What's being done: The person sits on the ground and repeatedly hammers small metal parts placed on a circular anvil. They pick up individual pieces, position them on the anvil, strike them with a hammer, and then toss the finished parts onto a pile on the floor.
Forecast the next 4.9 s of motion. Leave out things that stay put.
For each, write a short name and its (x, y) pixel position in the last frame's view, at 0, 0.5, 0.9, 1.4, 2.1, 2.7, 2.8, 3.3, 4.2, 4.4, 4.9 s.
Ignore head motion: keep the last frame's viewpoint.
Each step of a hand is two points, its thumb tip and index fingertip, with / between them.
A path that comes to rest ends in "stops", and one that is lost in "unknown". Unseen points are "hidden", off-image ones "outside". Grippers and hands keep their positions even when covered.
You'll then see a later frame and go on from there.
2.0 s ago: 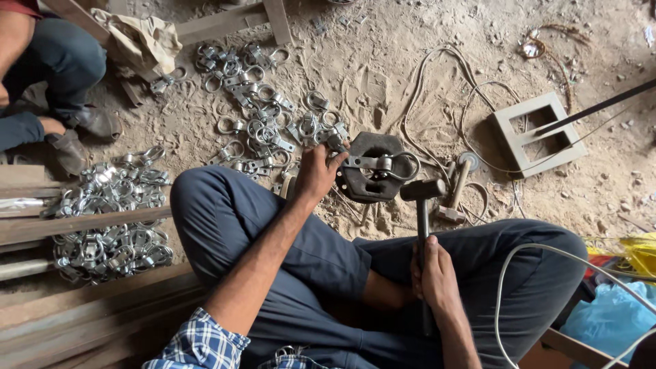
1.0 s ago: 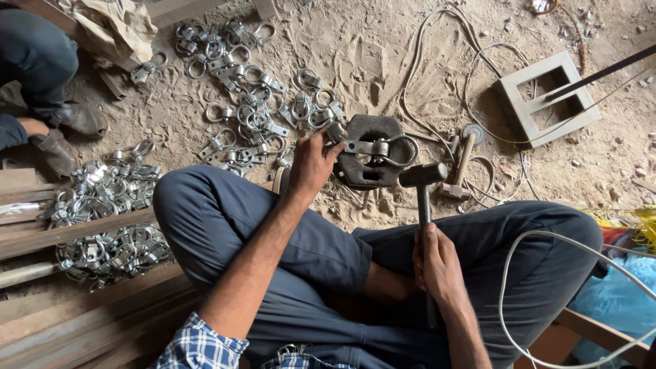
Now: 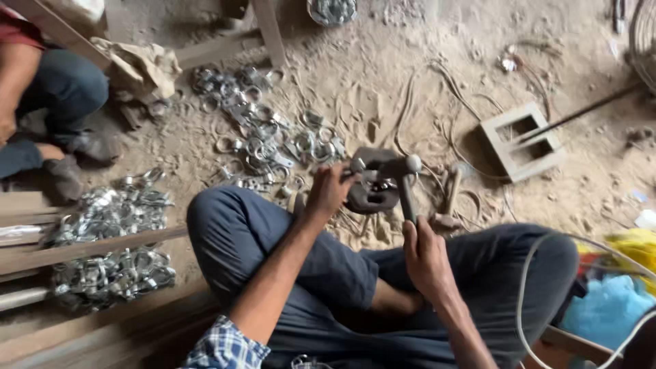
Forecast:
small sledge hammer with dark metal handle: (407, 205) (448, 220) (439, 223) (441, 219) (430, 217) (522, 179) (403, 184) (430, 242) (408, 239) (416, 205) (411, 245)
short steel punch: (353, 168) (330, 165) (337, 168) (322, 161) (336, 164) (345, 172) (344, 173) (327, 162) (340, 166) (343, 175) (333, 181)
steel strap with holes and ring: (375, 176) (375, 176) (373, 177) (373, 173) (371, 174) (373, 182) (373, 182) (373, 175) (371, 176) (369, 186) (361, 185)
left hand: (352, 180)/(348, 173) (345, 172)/(340, 167) (350, 174)/(342, 168) (341, 169)/(340, 162) (347, 173)/(340, 166) (352, 181)/(344, 170) (352, 179)/(344, 172) (339, 169)/(335, 164) (347, 173)/(339, 164) (348, 182)/(342, 172) (346, 176)/(336, 171)
right hand: (402, 233)/(405, 236) (451, 230)/(434, 221) (446, 225)/(425, 220) (451, 219)/(429, 216) (430, 222)/(418, 220) (430, 198)/(431, 188) (388, 201)/(396, 193) (435, 239)/(420, 260) (407, 240)/(403, 254) (407, 224)/(408, 229) (434, 249)/(422, 243)

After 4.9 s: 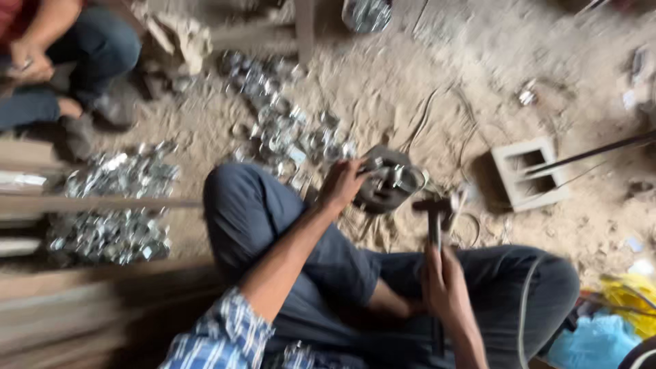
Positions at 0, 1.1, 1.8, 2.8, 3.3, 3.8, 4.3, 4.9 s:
small sledge hammer with dark metal handle: (436, 244) (460, 258) (461, 252) (458, 251) (461, 250) (522, 207) (467, 260) (468, 250)
short steel punch: (367, 166) (378, 85) (428, 133) (417, 156) (433, 160) (436, 169) (417, 156) (416, 153)
steel strap with holes and ring: (393, 176) (398, 135) (402, 163) (403, 163) (405, 165) (405, 165) (413, 163) (413, 159)
left hand: (381, 164)/(372, 157) (396, 99)/(386, 94) (435, 143)/(428, 152) (429, 166)/(428, 162) (439, 171)/(432, 169) (439, 178)/(439, 169) (433, 164)/(435, 160) (434, 167)/(434, 161)
right hand: (459, 253)/(448, 244) (462, 256)/(445, 264) (467, 253)/(444, 260) (464, 252)/(441, 260) (461, 252)/(445, 263) (485, 214)/(500, 200) (477, 260)/(451, 271) (478, 250)/(452, 256)

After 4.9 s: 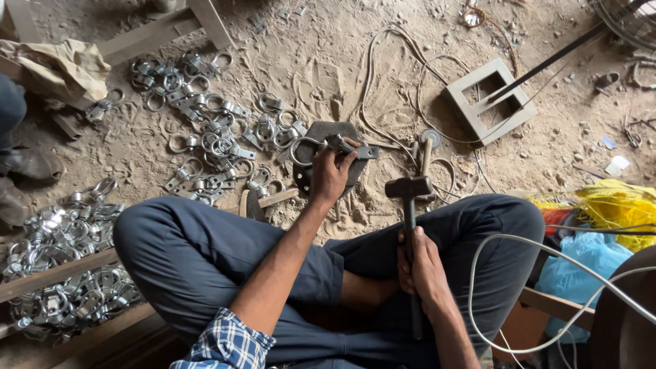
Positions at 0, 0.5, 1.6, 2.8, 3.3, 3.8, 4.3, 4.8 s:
small sledge hammer with dark metal handle: (411, 231) (407, 233) (409, 229) (411, 224) (410, 225) (410, 224) (410, 213) (393, 194)
short steel punch: (335, 145) (359, 147) (333, 123) (346, 95) (328, 151) (342, 153) (357, 152) (360, 164)
left hand: (357, 153)/(355, 147) (367, 154)/(362, 145) (345, 129)/(341, 121) (344, 102)/(350, 100) (349, 157)/(349, 152) (359, 162)/(356, 155) (368, 161)/(362, 155) (368, 170)/(366, 155)
right hand: (420, 229)/(399, 241) (408, 232)/(396, 246) (414, 231)/(397, 245) (415, 223)/(400, 238) (416, 226)/(400, 241) (417, 226)/(399, 240) (408, 218)/(402, 231) (397, 210)/(400, 210)

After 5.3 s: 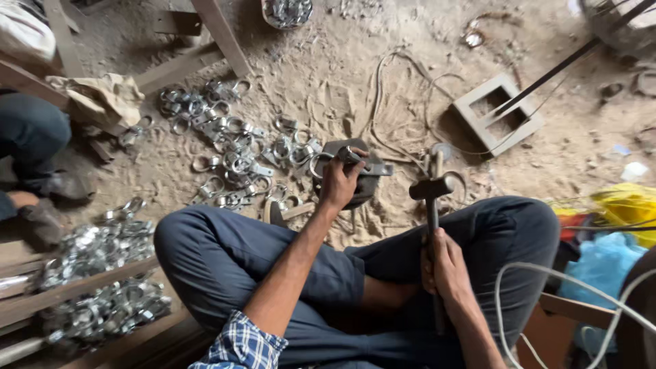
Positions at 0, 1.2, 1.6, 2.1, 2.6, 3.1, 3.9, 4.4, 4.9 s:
small sledge hammer with dark metal handle: (433, 228) (534, 163) (422, 216) (418, 233) (417, 171) (396, 167) (392, 153) (387, 173) (399, 174)
short steel punch: (346, 157) (376, 164) (371, 161) (412, 328) (371, 363) hidden hidden hidden hidden
steel strap with holes and ring: (351, 167) (335, 164) (335, 164) (335, 164) (335, 164) (344, 166) (345, 159) (345, 166) (357, 161)
left hand: (365, 162)/(363, 156) (376, 165)/(376, 158) (368, 168)/(372, 153) (380, 347)/(388, 328) (366, 214)/(361, 202) (313, 140)/(322, 157) (318, 138)/(331, 142) (320, 142)/(327, 147) (335, 155)/(337, 150)
right hand: (440, 230)/(421, 243) (427, 195)/(435, 191) (425, 225)/(419, 240) (420, 235)/(412, 252) (398, 175)/(406, 190) (378, 146)/(381, 166) (374, 155)/(380, 172) (365, 164)/(368, 178) (381, 163)/(374, 168)

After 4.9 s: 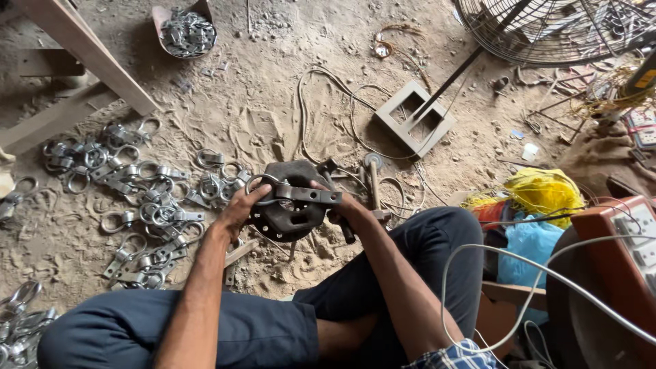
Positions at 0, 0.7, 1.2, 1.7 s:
small sledge hammer with dark metal handle: (337, 197) (335, 217) (335, 197) (324, 188)
steel strap with holes and ring: (292, 193) (291, 195) (285, 181) (276, 174)
dark round iron anvil block: (289, 201) (287, 205) (283, 190) (274, 183)
left hand: (268, 190)/(270, 183) (266, 187)/(270, 180) (248, 178)/(260, 179) (244, 168)/(258, 165)

